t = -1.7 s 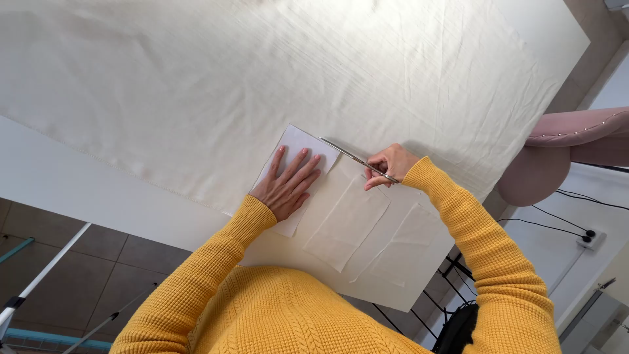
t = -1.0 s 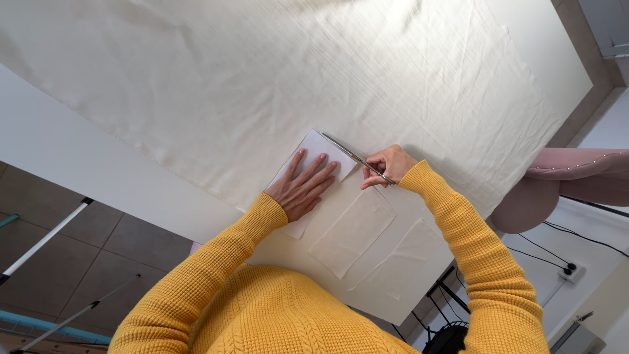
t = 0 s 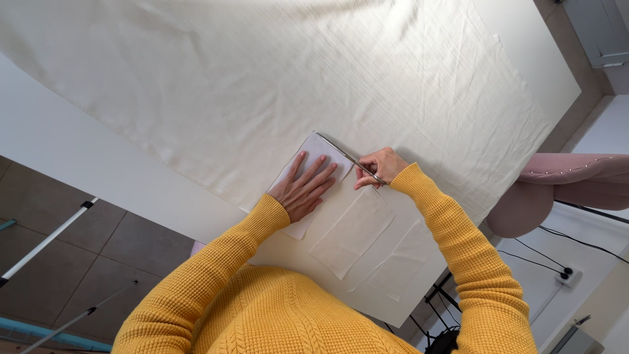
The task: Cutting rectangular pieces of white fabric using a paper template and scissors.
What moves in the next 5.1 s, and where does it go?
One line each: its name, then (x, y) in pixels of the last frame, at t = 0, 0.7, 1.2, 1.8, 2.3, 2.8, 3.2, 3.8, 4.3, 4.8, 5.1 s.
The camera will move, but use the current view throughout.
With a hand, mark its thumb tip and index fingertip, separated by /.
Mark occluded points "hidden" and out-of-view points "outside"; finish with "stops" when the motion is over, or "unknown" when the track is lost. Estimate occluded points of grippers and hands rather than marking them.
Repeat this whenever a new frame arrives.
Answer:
metal scissors: (354, 161) (356, 143) (351, 138) (354, 146) (343, 79) (318, 78) (319, 80) (313, 83) (301, 87) stops
white paper template: (312, 180) (312, 180) (312, 180) (312, 188) (279, 141) (260, 137) (263, 137) (266, 137) (269, 137) (269, 138) (274, 141)
left hand: (323, 203)/(334, 174) (307, 145)/(317, 122) (307, 145)/(317, 125) (305, 141)/(307, 115) (217, 188)/(222, 179) (238, 206)/(245, 185) (240, 207)/(248, 187) stops
right hand: (353, 188)/(365, 180) (342, 156)/(352, 150) (338, 155)/(354, 145) (343, 165)/(357, 161) (322, 112)/(337, 102) (303, 110)/(315, 102) (305, 112)/(317, 104) (306, 112)/(317, 106) (306, 114)/(315, 98) (306, 114)/(315, 100) (306, 117)/(319, 102)

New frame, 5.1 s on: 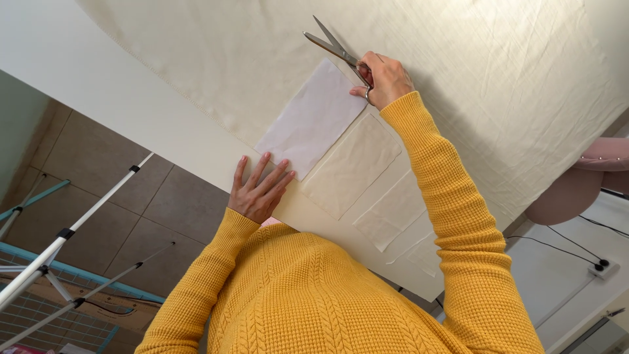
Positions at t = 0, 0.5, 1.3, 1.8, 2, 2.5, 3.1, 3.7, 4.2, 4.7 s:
metal scissors: (350, 60) (357, 62) (399, 129) (397, 127) (390, 120) (381, 112) (373, 104) (372, 102) (371, 208) (312, 229)
left hand: (284, 188)/(292, 171) (334, 132)/(350, 108) (338, 134)/(354, 110) (339, 135)/(352, 108) (339, 137)/(350, 107) (339, 137)/(350, 108) (339, 138)/(350, 109) (340, 139)/(350, 112) (346, 150)/(359, 120) (329, 167)/(348, 148)
right hand: (352, 93)/(367, 75) (355, 100)/(371, 76) (399, 158)/(414, 152) (396, 157)/(412, 151) (388, 152)/(403, 147) (379, 144)/(395, 139) (371, 136)/(387, 130) (369, 134)/(386, 128) (357, 228)/(364, 228) (300, 236)/(298, 240)

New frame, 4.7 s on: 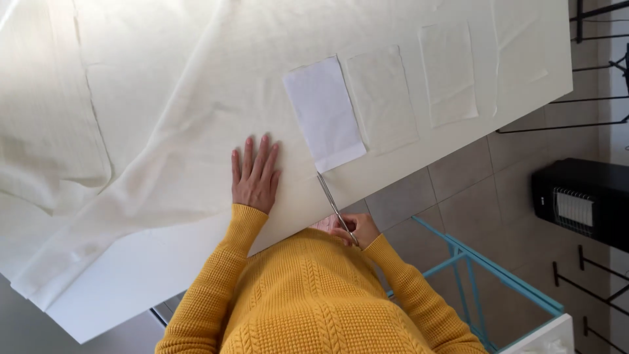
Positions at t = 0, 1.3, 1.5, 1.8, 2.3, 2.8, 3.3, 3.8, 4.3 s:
metal scissors: (337, 211) (322, 179) (320, 177) (312, 169) (305, 156) (301, 144) (292, 127) (289, 114) (283, 101)
right hand: (329, 228)/(335, 229) (319, 208)/(330, 209) (318, 205)/(328, 207) (314, 197)/(325, 200) (310, 187)/(320, 189) (307, 177)/(318, 180) (302, 163)/(314, 168) (299, 150)/(312, 156) (296, 139)/(308, 144)

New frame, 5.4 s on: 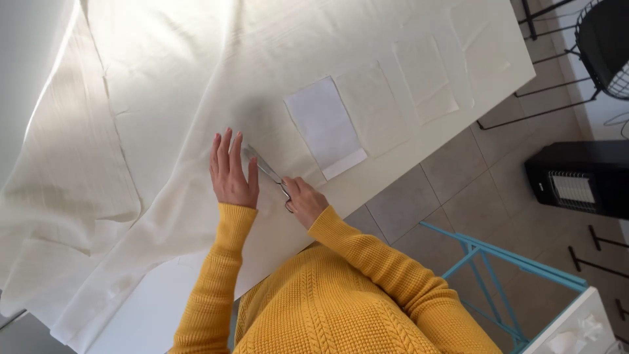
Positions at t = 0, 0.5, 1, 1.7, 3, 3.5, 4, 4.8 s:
metal scissors: (272, 175) (277, 204) stops
white paper template: (325, 128) (325, 128) (295, 149) (303, 141) (261, 142) stops
white fabric rectangle: hidden hidden hidden hidden (349, 181) (342, 134) (344, 127) (346, 124)
left hand: (252, 158)/(238, 135) (298, 118)/(285, 82) (283, 134)/(275, 97) (340, 193)/(335, 160) (339, 179)/(341, 161) (329, 96)/(325, 91) (326, 88)/(322, 84) (327, 99)/(319, 81)
right hand: (287, 202)/(285, 178) (338, 167)/(345, 159) (330, 165)/(332, 150) (339, 179)/(337, 172) (364, 185)/(372, 173) (366, 158)/(364, 159) (366, 154)/(364, 150) (365, 151)/(381, 140)

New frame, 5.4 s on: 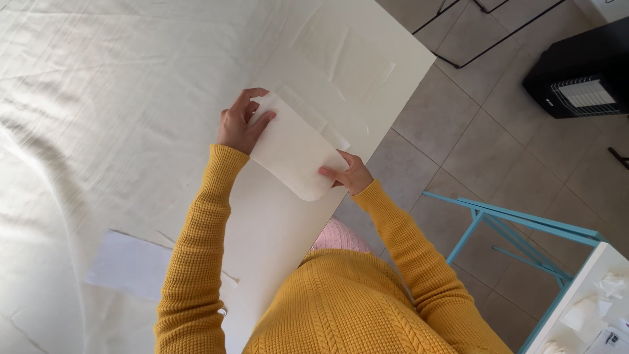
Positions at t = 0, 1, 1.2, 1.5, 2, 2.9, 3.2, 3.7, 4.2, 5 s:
large white fabric sheet: (88, 157) (88, 157) (88, 157) (88, 157) (88, 157) (88, 157) (69, 253) (81, 274) (21, 347) outside
white fabric rectangle: (316, 123) (313, 160) (322, 131) (348, 75) (331, 50) stops
white fabric rectangle: (295, 148) (312, 150) (317, 115) (349, 72) (331, 50) stops
white fabric rectangle: (295, 146) (310, 150) (315, 115) (347, 71) (331, 50) stops
left hand: (272, 116)/(263, 97) (291, 126)/(288, 117) (302, 87)/(294, 72) (328, 36)/(318, 5) (318, 29)/(325, 3) (240, 248)/(210, 236) (186, 312)/(153, 309) (203, 328)/(173, 311) outside (18, 346)/outside
right hand: (318, 169)/(319, 156) (315, 152)/(326, 121) (333, 141)/(338, 125) (380, 80)/(382, 78) (384, 74)/(397, 58) (230, 183)/(212, 163) (153, 183)/(129, 159) (159, 153)/(137, 126) (209, 338)/(173, 338) (191, 309)/(187, 307)

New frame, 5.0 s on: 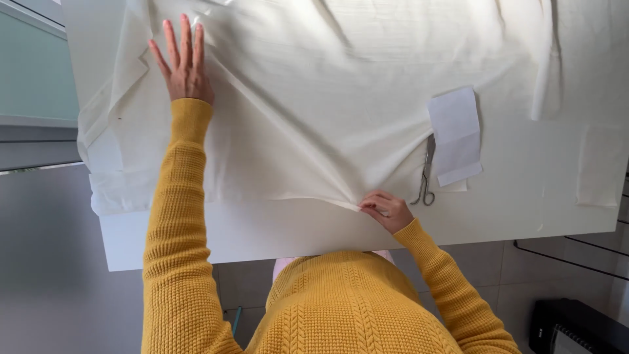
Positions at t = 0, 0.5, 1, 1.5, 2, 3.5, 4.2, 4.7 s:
metal scissors: (427, 172) (427, 172) (427, 172) (427, 172) (427, 172) (490, 216) (445, 232) (431, 224)
white paper template: (456, 136) (456, 136) (456, 136) (453, 143) (400, 103) (391, 200) (358, 182) (356, 172)
large white fabric sheet: (314, 98) (314, 110) (406, 99) stops
left hand: (226, 81)/(213, 47) (221, 182)/(230, 168) unknown
right hand: (360, 216)/(360, 212) (358, 220)/(354, 217) (475, 170)/(501, 158) (457, 182)/(486, 166) (423, 226)/(432, 208) (473, 220)/(475, 205) (427, 224)/(410, 230) (420, 224)/(414, 238)

